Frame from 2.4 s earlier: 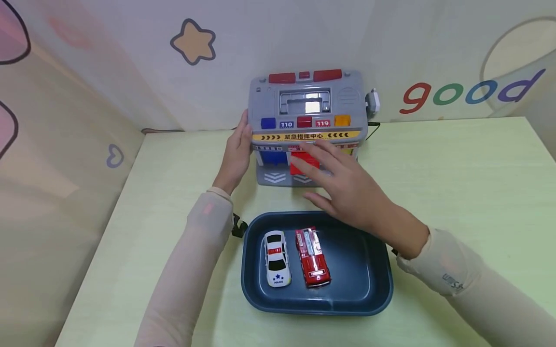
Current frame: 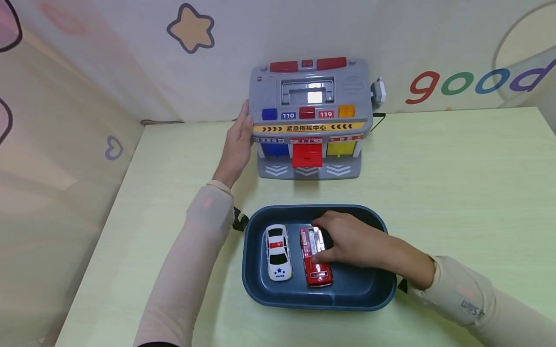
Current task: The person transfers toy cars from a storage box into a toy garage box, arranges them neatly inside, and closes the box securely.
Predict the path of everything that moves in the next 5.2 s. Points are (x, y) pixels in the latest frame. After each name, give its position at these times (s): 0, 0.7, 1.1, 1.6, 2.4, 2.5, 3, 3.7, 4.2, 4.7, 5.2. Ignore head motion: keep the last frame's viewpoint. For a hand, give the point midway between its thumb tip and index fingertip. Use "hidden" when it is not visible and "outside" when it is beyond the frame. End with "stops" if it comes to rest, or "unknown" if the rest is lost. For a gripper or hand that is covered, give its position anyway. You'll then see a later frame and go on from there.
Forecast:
red toy fire truck: (316, 256) (321, 258) (326, 231) (337, 196) (336, 194) (336, 194) (333, 190) (323, 186) (316, 182) stops
right hand: (312, 238) (314, 241) (317, 212) (334, 176) (332, 178) (332, 178) (328, 177) (319, 168) (317, 163) (317, 160) (318, 158)

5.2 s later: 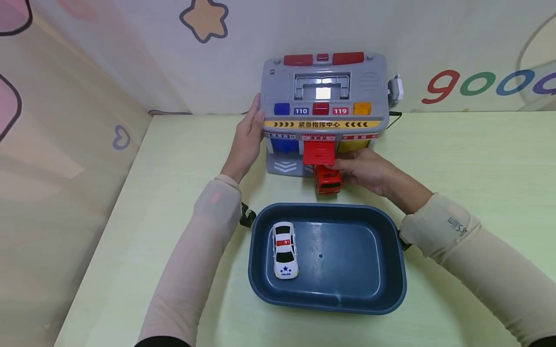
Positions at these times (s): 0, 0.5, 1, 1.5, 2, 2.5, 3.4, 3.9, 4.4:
red toy fire truck: (328, 178) (323, 177) (321, 176) (323, 175) (317, 172) (316, 171) hidden hidden hidden

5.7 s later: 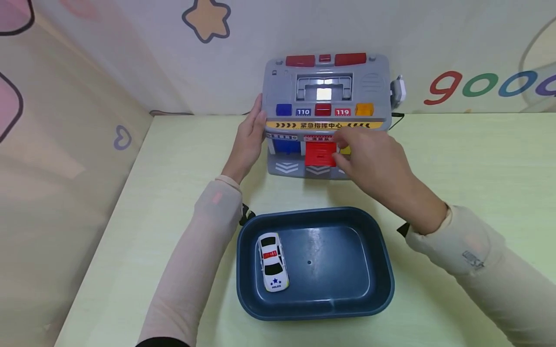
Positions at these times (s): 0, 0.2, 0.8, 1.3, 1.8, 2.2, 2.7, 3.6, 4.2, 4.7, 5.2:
right hand: (333, 154) (326, 149) (318, 136) (317, 135) (317, 130) (317, 128) (316, 128) (287, 125) (287, 126) (269, 153) (269, 238)

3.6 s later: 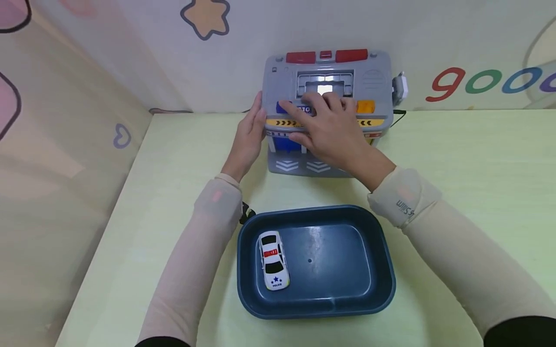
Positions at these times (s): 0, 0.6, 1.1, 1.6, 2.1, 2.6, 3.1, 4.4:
white toy police car: (274, 260) (274, 260) (274, 260) (274, 260) (274, 265) (280, 274) (282, 253) (289, 205)
right hand: (287, 123) (288, 124) (269, 152) (270, 237) (274, 250) (276, 259) (277, 237) (289, 191)

